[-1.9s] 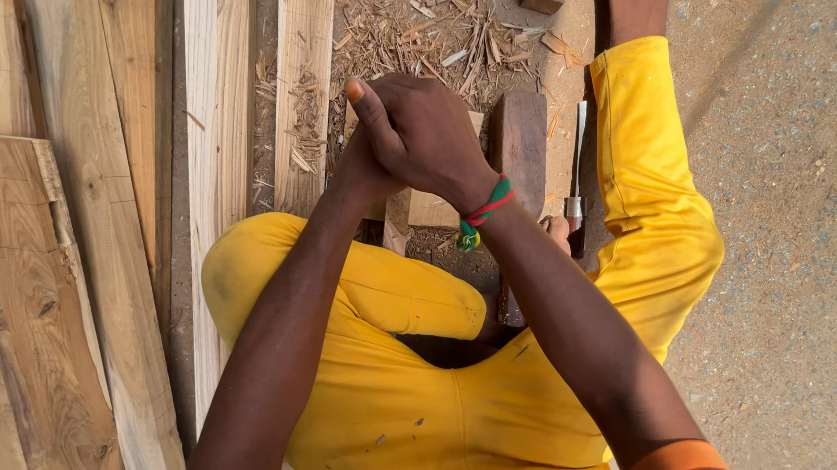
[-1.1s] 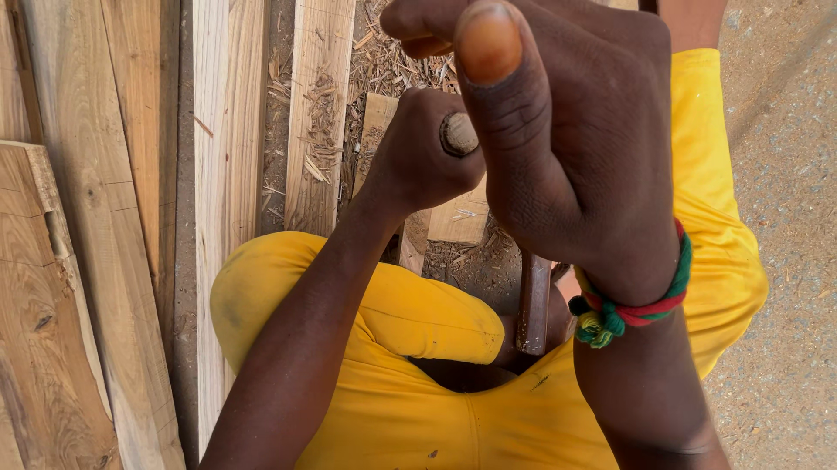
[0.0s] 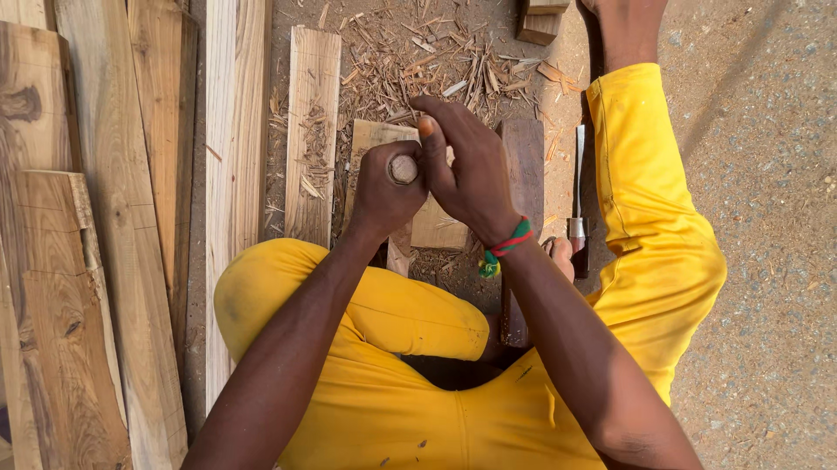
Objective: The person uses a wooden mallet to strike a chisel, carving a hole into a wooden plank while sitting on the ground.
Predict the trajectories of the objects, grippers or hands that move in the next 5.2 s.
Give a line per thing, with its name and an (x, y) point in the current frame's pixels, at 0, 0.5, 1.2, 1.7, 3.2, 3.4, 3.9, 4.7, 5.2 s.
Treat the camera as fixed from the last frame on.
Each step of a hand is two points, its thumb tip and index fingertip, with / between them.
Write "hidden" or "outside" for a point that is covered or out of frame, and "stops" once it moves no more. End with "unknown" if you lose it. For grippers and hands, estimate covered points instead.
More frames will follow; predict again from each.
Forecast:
chisel with round wooden handle: (403, 168) (401, 157) (388, 147) (379, 139) hidden hidden hidden (418, 155) (371, 137)
left hand: (438, 167)/(427, 172) (451, 140)/(436, 161) (450, 175)/(439, 158) (440, 118)/(414, 163) (470, 180)/(463, 147) (462, 187)/(456, 153) (439, 169)/(439, 113) (450, 152)/(431, 153) (424, 108)/(403, 156)
right hand: (425, 124)/(416, 107) (570, 139)/(534, 128) (389, 138)/(376, 100) (591, 121)/(551, 91) (355, 124)/(353, 72) (384, 109)/(382, 63) (335, 158)/(341, 103) (458, 146)/(453, 126) (576, 191)/(569, 186)

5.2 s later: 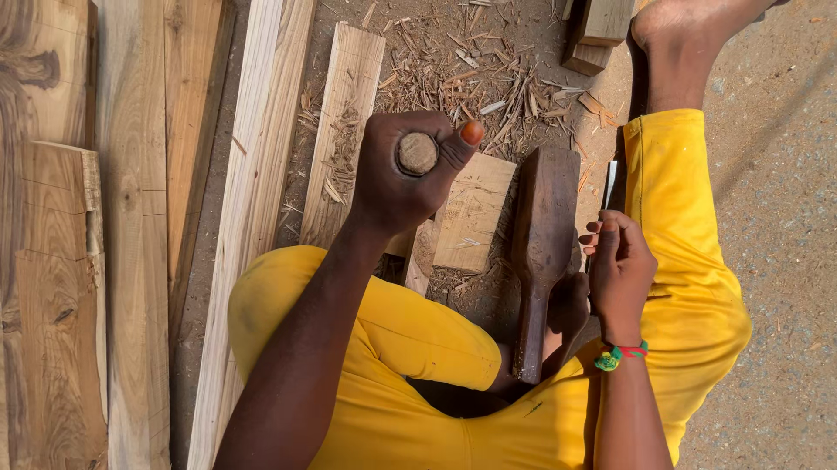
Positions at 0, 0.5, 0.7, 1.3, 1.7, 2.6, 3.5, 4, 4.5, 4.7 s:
chisel with round wooden handle: (416, 153) (467, 187) (445, 198) (393, 151) (465, 190) hidden hidden hidden (383, 201) (354, 168)
left hand: (478, 130)/(445, 175) (508, 184)/(483, 195) (491, 197)/(465, 208) (460, 130)/(431, 169) (511, 186)/(481, 199) (476, 210)/(474, 154) (474, 198)/(459, 160) (459, 202)/(449, 157) (377, 152)/(389, 193) (405, 148)/(389, 158)
right hand: (605, 224)/(597, 218) (585, 218)/(583, 213) (597, 223)/(593, 217) (583, 224)/(585, 216) (607, 195)/(604, 183) (377, 125)/(373, 95) (414, 158)/(412, 137) (390, 168)/(389, 147) (615, 272)/(628, 252) (573, 276)/(602, 247)

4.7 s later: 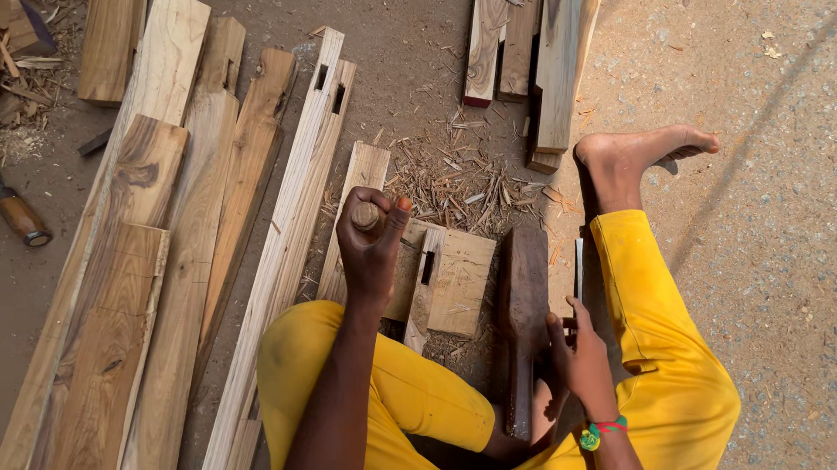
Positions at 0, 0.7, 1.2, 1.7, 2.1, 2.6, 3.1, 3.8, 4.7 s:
chisel with round wooden handle: (366, 217) (383, 225) (381, 227) (377, 228) (376, 230) (378, 230) (389, 235) (391, 237) (407, 242)
dark wooden mallet: (523, 311) (523, 311) (523, 311) (523, 311) (523, 311) (523, 311) (523, 311) (525, 286) (548, 218)
left hand: (402, 201)/(391, 212) (412, 205)/(410, 233) (407, 200)/(406, 230) (404, 206)/(404, 234) (403, 207)/(403, 234) (404, 208)/(404, 236) (413, 213)/(416, 237) (415, 214)/(416, 240) (429, 219)/(423, 242)
right hand: (548, 324)/(571, 300) (504, 326)/(558, 288) (504, 319)/(559, 282) (505, 320)/(561, 284) (507, 322)/(560, 283) (509, 323)/(562, 284) (502, 320)/(561, 280) (504, 321)/(558, 282) (531, 316)/(591, 220)

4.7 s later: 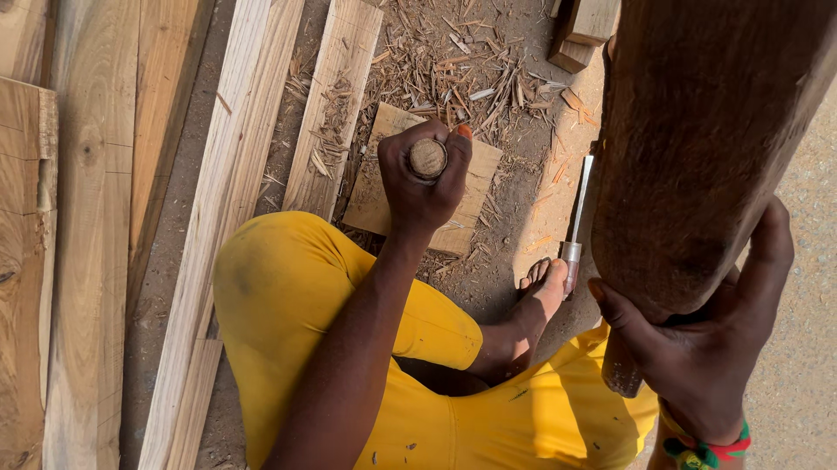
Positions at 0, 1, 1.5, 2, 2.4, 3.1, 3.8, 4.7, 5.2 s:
chisel with round wooden handle: (426, 158) (434, 151) (412, 143) (414, 145) (404, 145) (408, 147) hidden hidden hidden
dark wooden mallet: (693, 176) (504, 127) (668, 161) (634, 161) (625, 156) (605, 159) (426, 106) (495, 114) (548, 131)
left hand: (463, 130)/(447, 161) (483, 135)/(466, 151) (459, 113)/(429, 160) (455, 113)/(428, 157) (448, 115)/(426, 160) (455, 120)/(429, 162) (463, 169)/(445, 168) (481, 173)/(457, 139) (493, 175)/(469, 133)
right hand: (598, 291)/(759, 190) (533, 270)/(604, 143) (621, 316)/(786, 199) (596, 310)/(756, 187) (592, 303)/(757, 175) (578, 294)/(749, 163) (481, 243)/(510, 89) (506, 238)/(557, 95) (539, 252)/(624, 128)

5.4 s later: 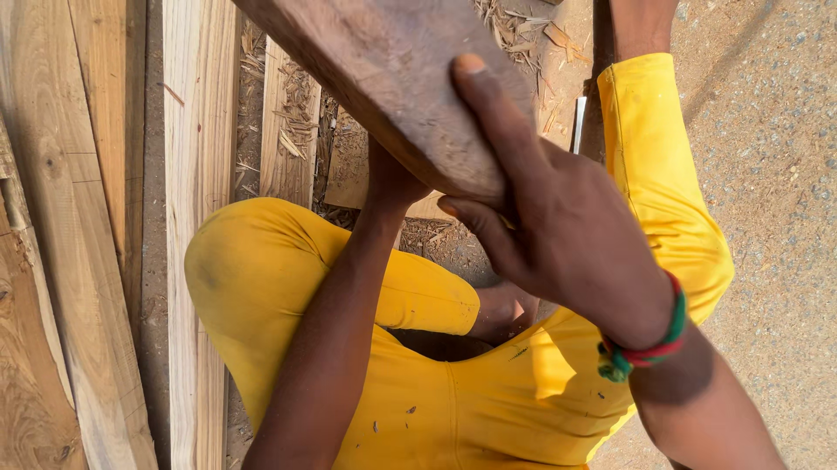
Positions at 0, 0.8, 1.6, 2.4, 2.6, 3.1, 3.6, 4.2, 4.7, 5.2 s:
chisel with round wooden handle: hidden (376, 130) (365, 123) (394, 135) (397, 133) (395, 134) hidden hidden hidden (410, 126)
dark wooden mallet: (405, 85) (573, 134) (546, 139) (528, 139) (519, 143) (510, 137) (377, 96) (439, 102) (414, 87) (520, 227)
left hand: (454, 145)/(424, 114) (426, 91)/(398, 148) (417, 90)/(398, 144) (434, 114)/(412, 152) (432, 120)/(410, 149) (435, 119)/(427, 140) (448, 153)/(398, 106) (454, 153)/(428, 126) (446, 147)/(425, 112) (445, 108)/(417, 147)
right hand: (441, 202)/(456, 76) (559, 242)/(669, 108) (539, 244)/(626, 112) (516, 244)/(617, 102) (509, 250)/(614, 112) (498, 229)/(587, 75) (420, 192)/(426, 43) (442, 213)/(463, 63) (457, 200)/(483, 74) (506, 251)/(545, 211)

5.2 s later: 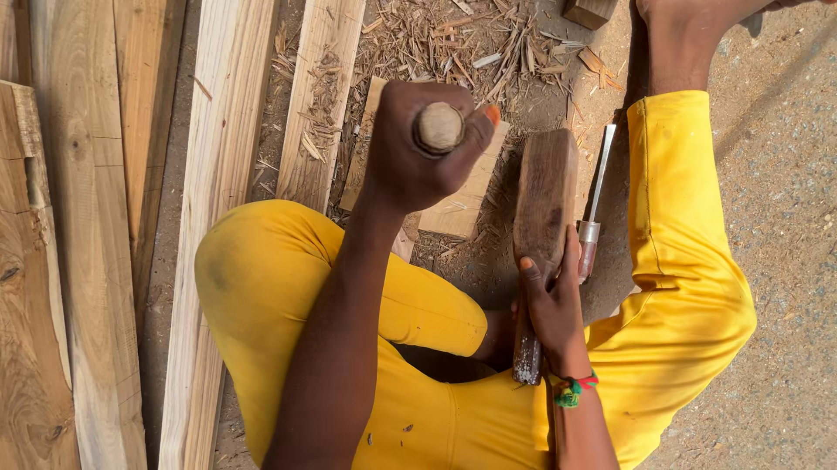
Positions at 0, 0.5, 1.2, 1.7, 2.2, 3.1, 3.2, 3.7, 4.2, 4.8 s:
chisel with round wooden handle: (439, 128) (429, 112) hidden hidden (351, 99) (384, 108) (375, 108) (373, 121) (369, 125) hidden
dark wooden mallet: (541, 235) (516, 220) stops
left hand: (480, 112)/(445, 150) (471, 94)/(443, 135) (489, 141)/(455, 82) (466, 130)/(449, 127) (409, 53)/(398, 105) (423, 73)/(419, 117) (416, 75)/(416, 116) (416, 85)/(412, 134) (411, 92)/(409, 137) (418, 121)/(426, 150)
right hand: (524, 260)/(569, 220) (528, 231)/(536, 211) (343, 79)/(410, 127) (415, 99)/(409, 72) (581, 210)/(583, 196) (514, 212)/(526, 189) (515, 212)/(526, 190) (515, 211)/(526, 189) (514, 208)/(525, 189) (298, 126)/(367, 135)

